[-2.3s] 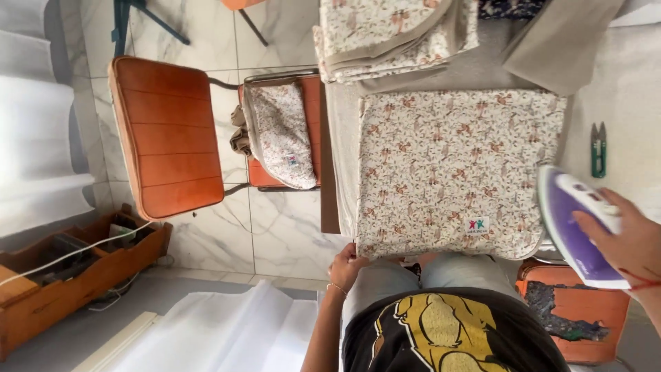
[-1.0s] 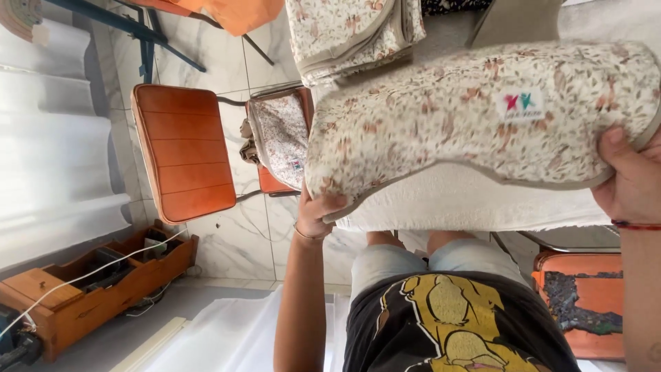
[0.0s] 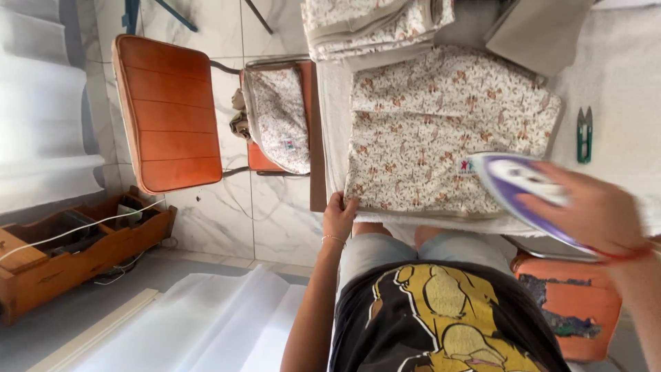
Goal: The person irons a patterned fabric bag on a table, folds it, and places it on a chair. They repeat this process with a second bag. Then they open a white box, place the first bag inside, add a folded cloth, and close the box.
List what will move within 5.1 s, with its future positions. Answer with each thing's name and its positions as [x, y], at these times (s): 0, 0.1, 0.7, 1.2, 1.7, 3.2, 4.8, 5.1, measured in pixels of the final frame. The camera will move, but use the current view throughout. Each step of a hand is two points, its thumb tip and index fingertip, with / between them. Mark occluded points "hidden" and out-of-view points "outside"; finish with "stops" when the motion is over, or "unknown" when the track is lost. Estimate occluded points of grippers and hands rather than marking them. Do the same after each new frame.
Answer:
purple and white iron: [535, 198] [484, 169] [439, 159] [400, 151] [408, 177] [656, 180] [656, 180] [638, 183]
left hand: [356, 198]/[352, 201] [355, 198]/[351, 203] [346, 201]/[344, 211] [349, 204]/[347, 205] [351, 205]/[349, 205] [356, 205]/[357, 214] [365, 168]/[357, 152] [359, 196]/[347, 191]
right hand: [531, 193]/[545, 162] [480, 173]/[480, 143] [418, 162]/[425, 137] [376, 160]/[380, 132] [381, 187]/[383, 161] [613, 209]/[613, 219] unknown

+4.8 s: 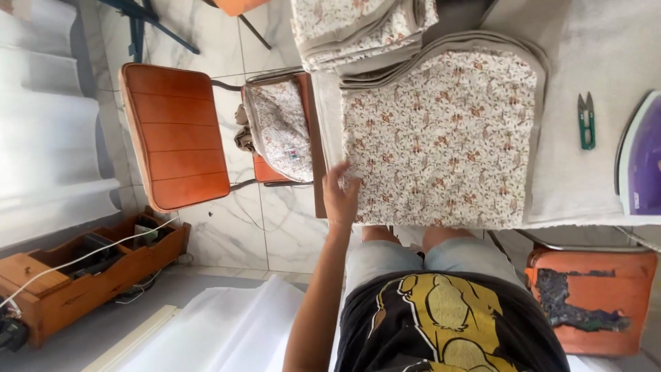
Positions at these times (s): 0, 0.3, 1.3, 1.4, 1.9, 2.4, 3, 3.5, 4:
purple and white iron: [642, 160] [637, 169] [419, 161] [424, 127] [375, 141] [428, 208] [623, 183] stops
floral fabric piece with beige trim: [438, 139] [440, 145] [432, 151] [431, 150] [438, 150] [438, 151] [441, 147] [446, 151] [445, 146]
left hand: [358, 180]/[349, 165] [357, 207]/[345, 203] [340, 226]/[338, 225] [341, 227]/[339, 227] [342, 231]/[341, 233] [344, 232]/[342, 233] [346, 207]/[340, 203] [354, 90]/[335, 88] [360, 96]/[356, 97]

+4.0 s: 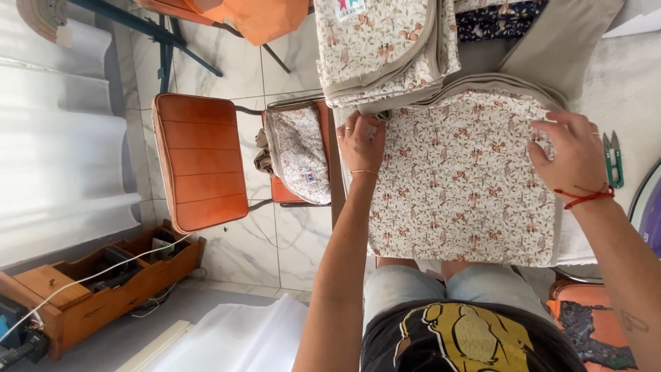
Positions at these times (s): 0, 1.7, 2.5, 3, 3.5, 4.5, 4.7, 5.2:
purple and white iron: [649, 205] [622, 210] [392, 147] [425, 147] outside outside stops
floral fabric piece with beige trim: [465, 174] [455, 172] [454, 182] [451, 183] [456, 177] [455, 179] [457, 177] [466, 181]
left hand: [379, 123]/[375, 124] [392, 248]/[387, 242] [386, 247]/[379, 246] [386, 251]/[379, 249] [395, 241]/[390, 246] [355, 140]/[352, 134] [341, 172]/[334, 162] [372, 253]/[371, 265]
right hand: [532, 141]/[533, 124] [590, 200]/[599, 165] [377, 137]/[377, 118] [414, 137]/[418, 112] outside [579, 135]/[588, 128] [577, 158]/[581, 148] [557, 266]/[565, 263]

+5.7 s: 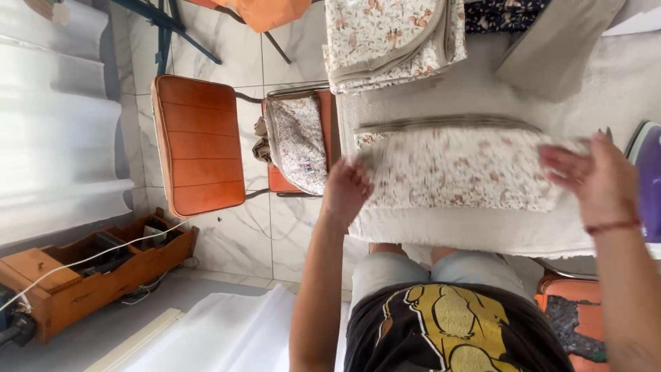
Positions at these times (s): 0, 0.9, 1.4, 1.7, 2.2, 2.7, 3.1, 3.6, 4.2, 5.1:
floral fabric piece with beige trim: [460, 165] [467, 157] [512, 155] [511, 159] [470, 154] [493, 150] outside outside stops
left hand: [345, 158]/[358, 163] [413, 177]/[395, 176] [469, 162]/[472, 145] [494, 150]/[473, 147] [431, 204]/[443, 197] [440, 170]/[436, 158] [338, 30]/outside [290, 146]/[292, 143] [276, 168]/[279, 164] [277, 159]/[277, 161]
right hand: [596, 133]/[570, 142] [500, 181]/[496, 139] [538, 157]/[559, 145] [547, 157]/[573, 163] [553, 150]/[521, 158] [536, 174]/[531, 168] [437, 4]/outside [455, 56]/[452, 69] [356, 138]/[359, 146] [283, 201]/[286, 196]

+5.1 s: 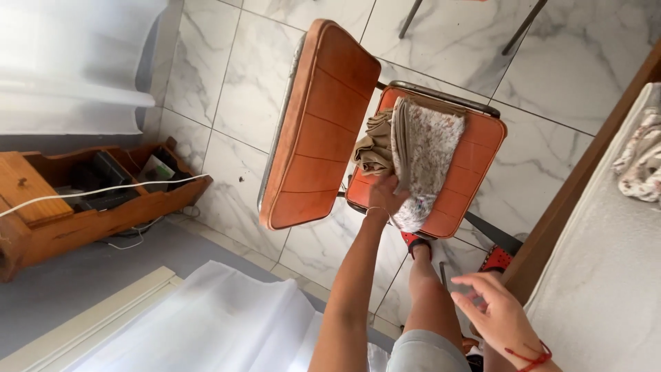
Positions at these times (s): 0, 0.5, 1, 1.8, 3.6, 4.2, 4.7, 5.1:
floral fabric piece with beige trim: [423, 160] [553, 342] outside outside outside outside outside outside
left hand: [408, 192]/[400, 190] outside outside outside outside/[636, 291] [648, 251]/[634, 244] [625, 315]/[602, 294] outside
right hand: [457, 297]/[452, 283] outside/[612, 333] outside outside outside outside outside outside

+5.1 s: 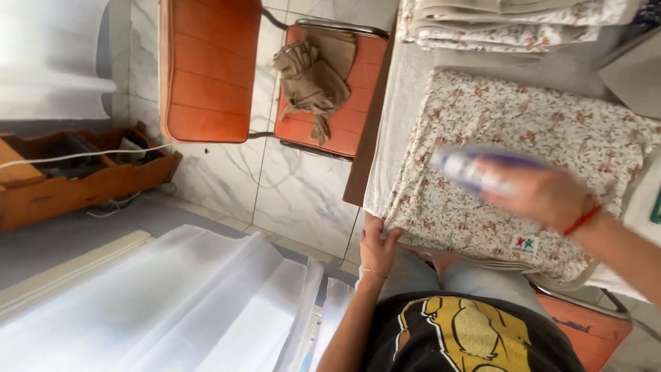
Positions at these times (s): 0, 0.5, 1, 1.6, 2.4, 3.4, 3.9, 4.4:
purple and white iron: [492, 174] [465, 201] [461, 235] [545, 261] outside outside outside [637, 252]
floral fabric piece with beige trim: [516, 174] [515, 174] [517, 173] [520, 180] [546, 188] outside [517, 203] [508, 192]
left hand: [398, 230]/[385, 237] [387, 231]/[380, 239] [391, 234]/[374, 217] [382, 241]/[379, 237] [466, 103]/[441, 115] [445, 283]/[436, 282] [383, 261]/[394, 251] [398, 247]/[384, 241]
right hand: [468, 178]/[443, 151] [443, 201]/[429, 198] [431, 255]/[408, 232] [511, 283]/[488, 262] outside unknown

